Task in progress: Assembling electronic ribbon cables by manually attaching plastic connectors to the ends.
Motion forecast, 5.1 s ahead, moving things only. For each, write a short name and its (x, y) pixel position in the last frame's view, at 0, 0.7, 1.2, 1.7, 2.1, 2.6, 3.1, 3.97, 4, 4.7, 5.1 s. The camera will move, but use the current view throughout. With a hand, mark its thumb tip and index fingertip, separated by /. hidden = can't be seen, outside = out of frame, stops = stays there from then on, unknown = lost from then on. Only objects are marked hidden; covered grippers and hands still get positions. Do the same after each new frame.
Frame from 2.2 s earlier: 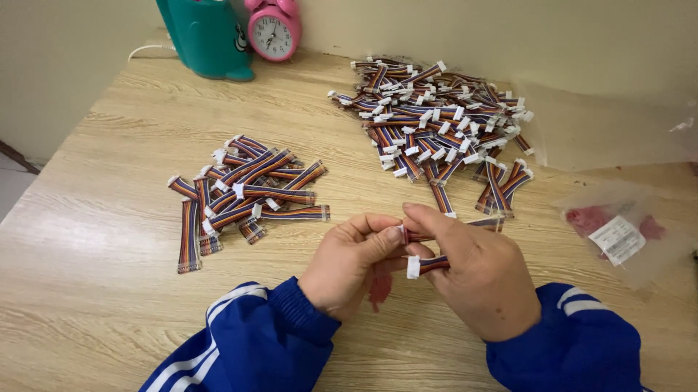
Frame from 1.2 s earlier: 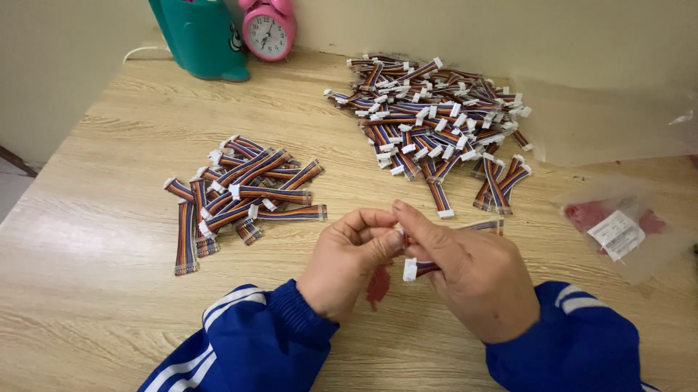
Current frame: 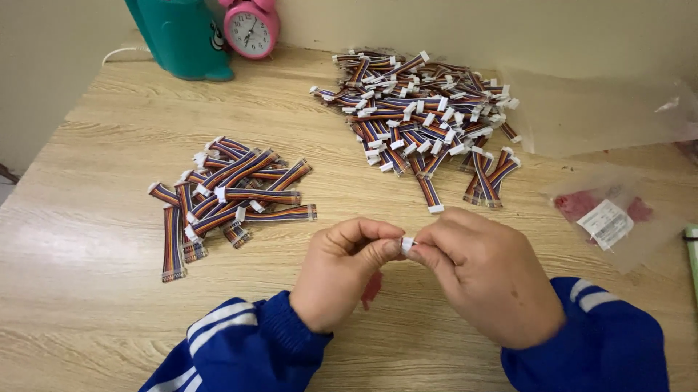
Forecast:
rainbow ribbon cable with white connector: (414, 248) (433, 218) (404, 244) (520, 176) (511, 185) (518, 215) (446, 210) (447, 201) (442, 211) (404, 232) (414, 226)
rainbow ribbon cable with white connector: (404, 244) (403, 213) (394, 236) (252, 152) (253, 165) stops
rainbow ribbon cable with white connector: (484, 181) (484, 181) (484, 181) (484, 181) (491, 170) (448, 217) (396, 216) (383, 182) (383, 181) (386, 191) (381, 189)
left hand: (399, 243)/(400, 243) (366, 216)/(368, 203) (391, 238)/(391, 236) (230, 148)/(234, 143) (255, 150)/(252, 139) (362, 208)/(372, 188) (370, 214)/(371, 213) (343, 193)/(349, 182) (340, 190)/(346, 179) (345, 192)/(354, 183) (342, 190)/(351, 182)
right hand: (413, 246)/(419, 252) (434, 222)/(439, 231) (405, 242)/(411, 246) (491, 180)/(518, 192) (499, 193)/(517, 196) (494, 236)/(492, 240) (430, 222)/(434, 230) (419, 225)/(423, 192) (413, 227)/(416, 203) (399, 245)/(401, 236) (403, 243)/(408, 227)

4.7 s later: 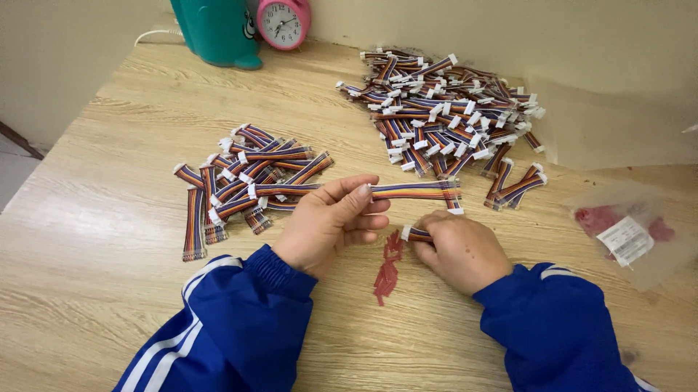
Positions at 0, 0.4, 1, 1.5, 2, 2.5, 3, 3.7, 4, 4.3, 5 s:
rainbow ribbon cable with white connector: (420, 234) (431, 229) (472, 211) (437, 244) (434, 259) (447, 248) (451, 243) (443, 238) (458, 243) (445, 253) (433, 244)
rainbow ribbon cable with white connector: (413, 191) (408, 188) (421, 209) (428, 224) (467, 231) (462, 223) (422, 231) (436, 224) (429, 230) (442, 242) (431, 241)
left hand: (368, 189)/(376, 181) (366, 187)/(373, 180) (387, 207)/(388, 202) (399, 220)/(397, 213) (409, 237)/(403, 232) (405, 231)/(405, 226) (407, 234)/(400, 231) (397, 224)/(398, 217) (407, 230)/(409, 224) (416, 248)/(414, 244) (410, 241)/(413, 237)
right hand: (415, 247)/(417, 238) (419, 245)/(424, 229) (447, 229)/(440, 231) (443, 249)/(426, 214) (440, 263)/(425, 218) (437, 250)/(427, 208) (422, 250)/(428, 201) (413, 256)/(425, 199) (435, 242)/(444, 241) (430, 254)/(440, 254) (431, 243)/(440, 249)

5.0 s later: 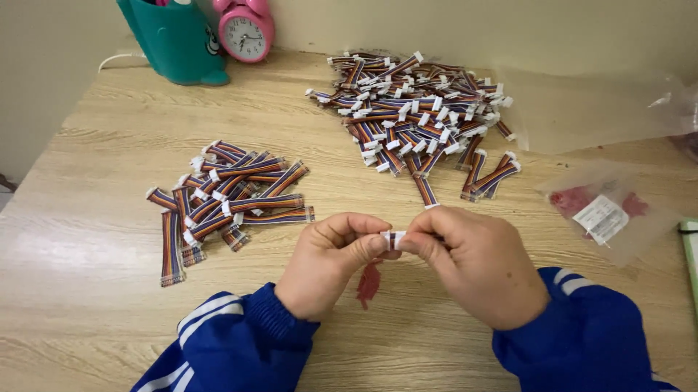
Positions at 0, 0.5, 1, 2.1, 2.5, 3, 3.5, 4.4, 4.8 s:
rainbow ribbon cable with white connector: (406, 241) (403, 242) (401, 245) (418, 235) (400, 223) (524, 167) (510, 171) (445, 232) (455, 173)
rainbow ribbon cable with white connector: (390, 240) (392, 240) (394, 232) (388, 235) (379, 216) (270, 171) (267, 174) (259, 180) (259, 180)
rainbow ribbon cable with white connector: (495, 176) (495, 176) (495, 176) (495, 176) (495, 176) (495, 176) (497, 180) (396, 237) (378, 190)
left hand: (383, 241)/(386, 236) (387, 239)/(387, 238) (381, 237)/(379, 231) (380, 232)/(382, 232) (369, 222)/(373, 214) (225, 153)/(220, 138) (322, 187)/(329, 173) (381, 229)/(386, 226) (339, 196)/(347, 195)
right hand: (404, 240)/(414, 244) (401, 241)/(408, 245) (393, 242)/(402, 245) (398, 235)/(408, 242) (399, 218)/(402, 226) (499, 165)/(519, 188) (480, 172)/(511, 188) (416, 254)/(443, 256) (431, 184)/(428, 202)

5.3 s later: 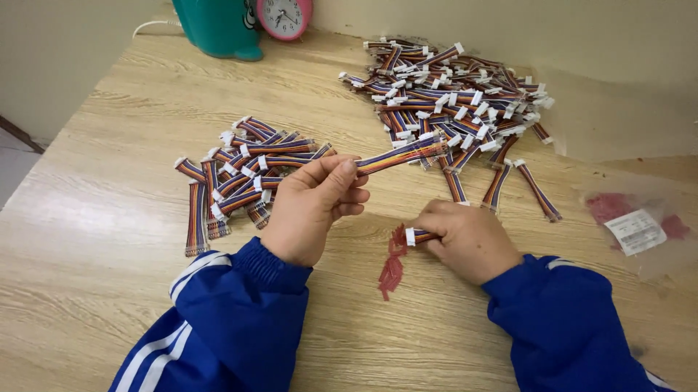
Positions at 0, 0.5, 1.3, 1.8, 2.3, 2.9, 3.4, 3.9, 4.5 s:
rainbow ribbon cable with white connector: (423, 236) (425, 239) (467, 211) (441, 254) (446, 245) (454, 235) (454, 237) (439, 233) (436, 243)
rainbow ribbon cable with white connector: (399, 156) (404, 160) (420, 184) (447, 231) (426, 224) (430, 226) (426, 230) (416, 225) (436, 233)
left hand: (351, 164)/(357, 163) (355, 168)/(360, 166) (380, 190)/(379, 188) (411, 230)/(404, 209) (416, 223)/(402, 202) (407, 226)/(405, 202) (407, 226)/(403, 203) (400, 221)/(402, 203) (416, 237)/(419, 233)
right hand: (421, 241)/(410, 238) (434, 245)/(414, 233) (432, 228)/(430, 222) (435, 260)/(431, 217) (433, 254)/(425, 212) (421, 244)/(421, 221) (428, 246)/(423, 222) (413, 248)/(414, 209) (429, 244)/(447, 254)

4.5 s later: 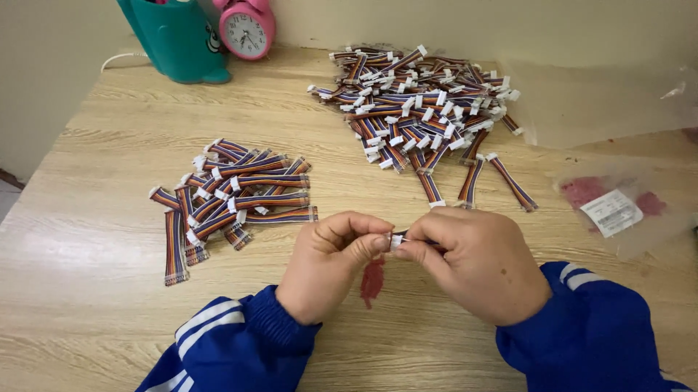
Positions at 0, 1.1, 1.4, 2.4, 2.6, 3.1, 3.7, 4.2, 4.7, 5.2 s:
rainbow ribbon cable with white connector: (406, 244) (410, 257) (431, 200) (457, 196) (446, 220) (430, 224) (445, 186) (394, 235) (418, 233) (448, 214)
rainbow ribbon cable with white connector: (397, 235) (398, 255) (380, 184) (277, 181) stops
rainbow ribbon cable with white connector: (428, 183) (428, 183) (428, 183) (424, 180) (417, 207) (375, 213) (364, 183) (354, 170) (361, 183) (380, 205)
left hand: (386, 240)/(389, 236) (398, 263)/(398, 258) (345, 193)/(347, 185) (365, 214)/(363, 187) (394, 240)/(386, 196) (361, 207)/(349, 199) (322, 181)/(327, 179) (313, 174)/(318, 168) (328, 184)/(330, 179) (353, 202)/(357, 196)
right hand: (398, 246)/(418, 253) (404, 259)/(422, 266) (421, 208)/(421, 206) (463, 200)/(442, 184) (455, 220)/(431, 206) (394, 244)/(386, 215) (418, 186)/(404, 196) (378, 236)/(373, 229) (400, 236)/(391, 225) (409, 220)/(401, 216)

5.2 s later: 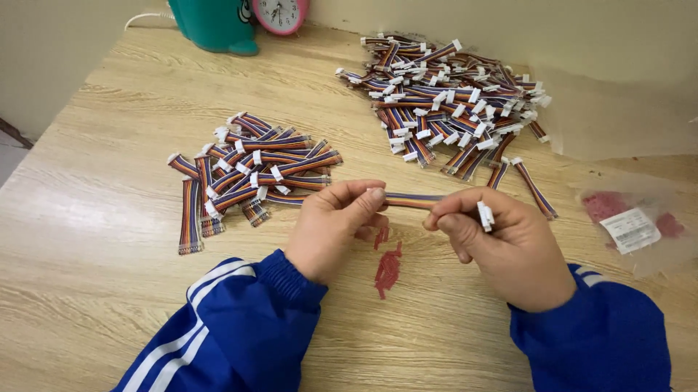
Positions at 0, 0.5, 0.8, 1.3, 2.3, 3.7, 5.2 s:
rainbow ribbon cable with white connector: (486, 217) (469, 222) (462, 233) (445, 238) (444, 245) (435, 232) (441, 247)
rainbow ribbon cable with white connector: (414, 200) (410, 212) (409, 213) (416, 219) (418, 228) (420, 221) (422, 244)
left hand: (381, 195)/(383, 189) (388, 203)/(395, 195) (390, 203)/(396, 196) (399, 215)/(414, 206) (402, 220)/(407, 230) (396, 215)/(402, 223) (415, 241)/(419, 244)
right hand: (444, 219)/(435, 214) (427, 226)/(427, 213) (425, 233)/(426, 204) (445, 238)/(421, 206) (455, 247)/(410, 215) (434, 236)/(440, 240) (441, 251)/(448, 261)

